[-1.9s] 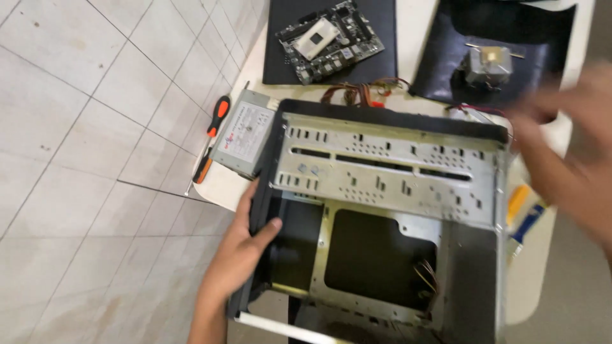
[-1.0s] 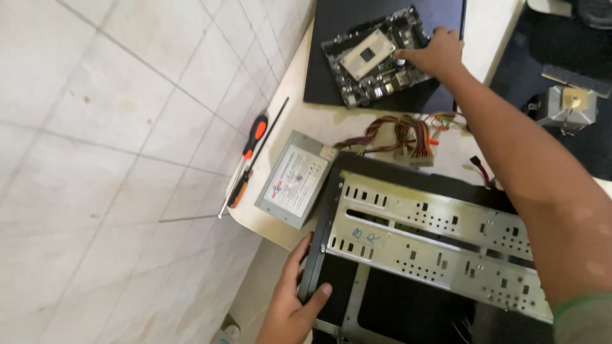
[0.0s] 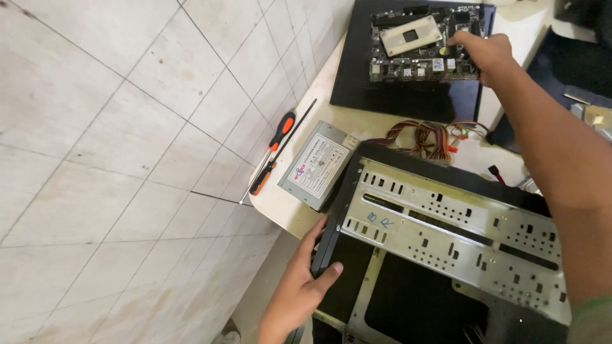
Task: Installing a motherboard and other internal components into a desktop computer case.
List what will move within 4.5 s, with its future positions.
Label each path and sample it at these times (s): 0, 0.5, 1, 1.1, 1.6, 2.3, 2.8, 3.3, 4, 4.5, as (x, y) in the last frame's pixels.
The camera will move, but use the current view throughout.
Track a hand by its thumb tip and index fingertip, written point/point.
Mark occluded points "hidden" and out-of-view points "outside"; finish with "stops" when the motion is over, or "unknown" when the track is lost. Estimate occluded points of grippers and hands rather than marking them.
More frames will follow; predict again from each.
black motherboard: (427, 44) (503, 79) (427, 275) (418, 281) (378, 279) (327, 261) (228, 231) (256, 220) (430, 246) (430, 248)
cream CPU cooler backplate: (410, 35) (472, 63) (395, 262) (386, 269) (355, 320) (438, 229) (378, 239) (378, 239) hidden hidden
left hand: (342, 261)/(325, 216) (318, 257)/(295, 214) (396, 295)/(388, 257) (390, 299)/(374, 262) (350, 314)/(358, 302) (275, 306)/(279, 263) (168, 286)/(179, 260) (199, 265)/(212, 237) (279, 204)/(304, 196) (322, 208)/(319, 196)
right hand: (448, 44)/(469, 46) (544, 61)/(571, 64) (474, 230)/(473, 209) (464, 236)/(465, 214) (406, 329)/(362, 256) (488, 264)/(458, 163) (405, 254)/(384, 203) (393, 226)/(387, 171) (506, 216)/(477, 206) (508, 225)/(494, 210)

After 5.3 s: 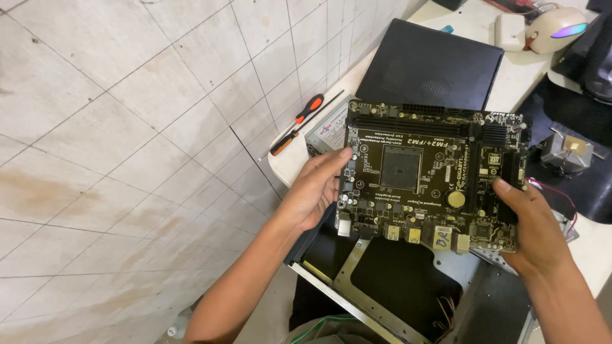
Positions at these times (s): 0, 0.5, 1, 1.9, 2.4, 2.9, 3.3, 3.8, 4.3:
black motherboard: (432, 176) (426, 175) (391, 172) (382, 171) (382, 171) (369, 174) (359, 175) (362, 173) (364, 177)
left hand: (349, 151)/(357, 155) (349, 158)/(352, 164) (337, 161)/(325, 157) (331, 162)/(316, 156) (329, 163)/(317, 165) (315, 170)/(314, 169) (312, 172)/(308, 172) (314, 169)/(309, 169) (318, 170)/(311, 167)
right hand: (496, 181)/(494, 179) (488, 178)/(505, 176) (445, 175)/(457, 160) (435, 176)/(449, 167) (473, 184)/(485, 163) outside (575, 308)/(574, 303) (567, 258)/(565, 250) (581, 251)/(576, 246)

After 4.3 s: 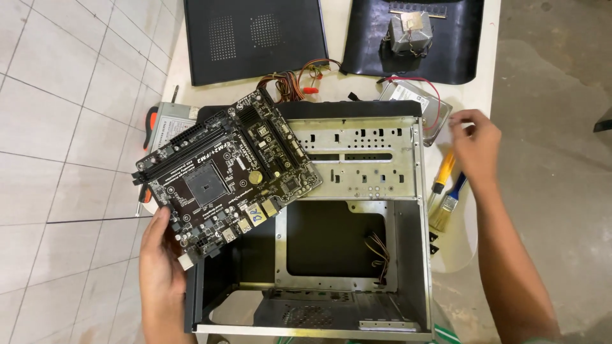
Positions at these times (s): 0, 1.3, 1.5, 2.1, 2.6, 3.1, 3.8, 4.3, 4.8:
black motherboard: (229, 177) (226, 176) (228, 177) (241, 166) (229, 178) (231, 175) (235, 172) (230, 175) (225, 176)
black plastic cooler retention bracket: (433, 237) (432, 233) (440, 230) (324, 158) (164, 209) (161, 203) (164, 210) (166, 208) (155, 221)
left hand: (167, 209)/(168, 203) (175, 208)/(166, 202) (177, 209)/(175, 196) (185, 204)/(181, 195) (165, 211)/(183, 194) (158, 213)/(175, 189) (149, 207)/(169, 190) (156, 210)/(171, 187) (166, 207)/(174, 182)
right hand: (457, 122)/(452, 120) (429, 237)/(424, 222) (433, 234)/(429, 224) (323, 146)/(324, 138) (161, 197)/(172, 184) (156, 189)/(157, 181) (159, 193)/(166, 179) (163, 193)/(167, 183) (171, 209)/(159, 197)

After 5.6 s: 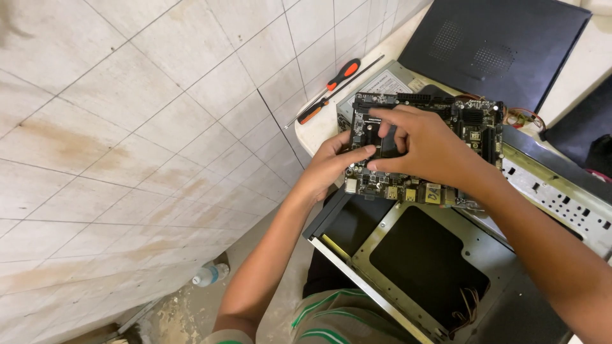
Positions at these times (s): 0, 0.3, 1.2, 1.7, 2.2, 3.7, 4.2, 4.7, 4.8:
black plastic cooler retention bracket: (371, 141) (372, 138) (381, 130) (377, 136) (377, 137) (390, 121) (396, 115) (399, 105) (396, 107)
small silver screw: (370, 127) (370, 123) hidden hidden hidden (386, 105) (391, 103) stops
left hand: (375, 145)/(373, 132) (366, 138)/(364, 132) (368, 125)/(374, 109) (364, 129)/(375, 116) (371, 124)/(375, 119) (381, 115)/(388, 98) (386, 114)/(395, 103) (357, 95)/(376, 86) (348, 98)/(375, 90)
right hand: (379, 162)/(370, 114) (377, 158)/(372, 118) (393, 151)/(385, 115) (384, 161)/(379, 118) (381, 158)/(377, 116) (389, 147)/(392, 108) (394, 130)/(395, 113) (395, 125)/(400, 106) (392, 128)/(399, 105)

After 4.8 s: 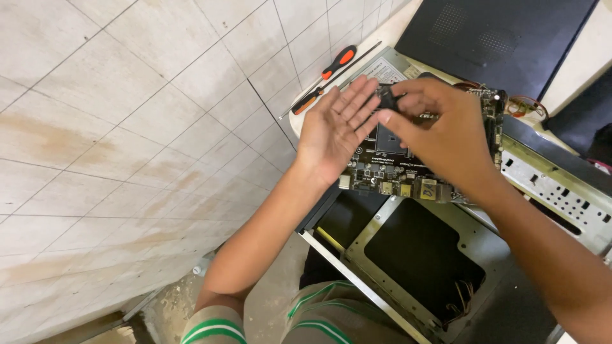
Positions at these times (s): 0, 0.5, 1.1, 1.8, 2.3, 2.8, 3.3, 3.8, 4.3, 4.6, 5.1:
black plastic cooler retention bracket: (386, 97) (388, 115) (397, 100) (392, 113) (381, 121) (381, 133) (368, 133) (362, 132) (363, 132) (363, 133) (419, 127)
small silver screw: (382, 92) (370, 108) (361, 126) (316, 96) hidden hidden hidden hidden hidden hidden (320, 125)
left hand: (337, 88)/(366, 79) (357, 95)/(381, 85) (359, 102)/(381, 95) (317, 78)/(332, 59) (374, 107)/(369, 130) (377, 111)/(371, 133) (349, 112)/(360, 116) (351, 124)/(354, 108) (354, 128)/(357, 111) (350, 123)/(356, 110) (298, 91)/(341, 86)
right hand: (382, 119)/(390, 95) (383, 119)/(377, 95) (387, 107)/(383, 85) (399, 115)/(386, 102) (384, 123)/(372, 88) (388, 154)/(370, 99) (377, 157)/(368, 110) (370, 157)/(364, 110) (373, 157)/(364, 112) (372, 159)/(365, 111) (378, 128)/(377, 104)

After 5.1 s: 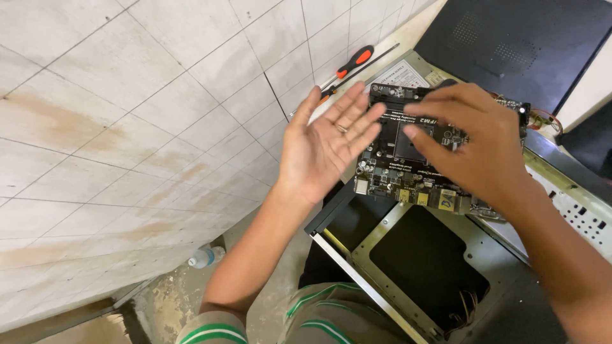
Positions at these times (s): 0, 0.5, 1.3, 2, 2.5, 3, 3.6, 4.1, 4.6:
black plastic cooler retention bracket: (446, 137) (435, 163) (404, 147) (385, 138) (385, 135) (382, 136) (383, 134) (375, 136) (378, 138)
small silver screw: (341, 128) (395, 144) (404, 132) (410, 122) (384, 118) (380, 122) (380, 119) hidden hidden
left hand: (323, 91)/(366, 89) (343, 88)/(410, 85) (332, 84)/(418, 81) (386, 134)/(363, 107) (385, 135)/(376, 114) (382, 135)/(374, 114) (382, 135)/(375, 117) (375, 142)/(367, 123) (378, 140)/(375, 121)
right hand: (402, 135)/(403, 110) (402, 154)/(391, 133) (411, 154)/(408, 146) (416, 124)/(408, 119) (391, 110)/(383, 112) (383, 116)/(385, 122) (382, 108)/(382, 108) outside (582, 294)/(607, 296)

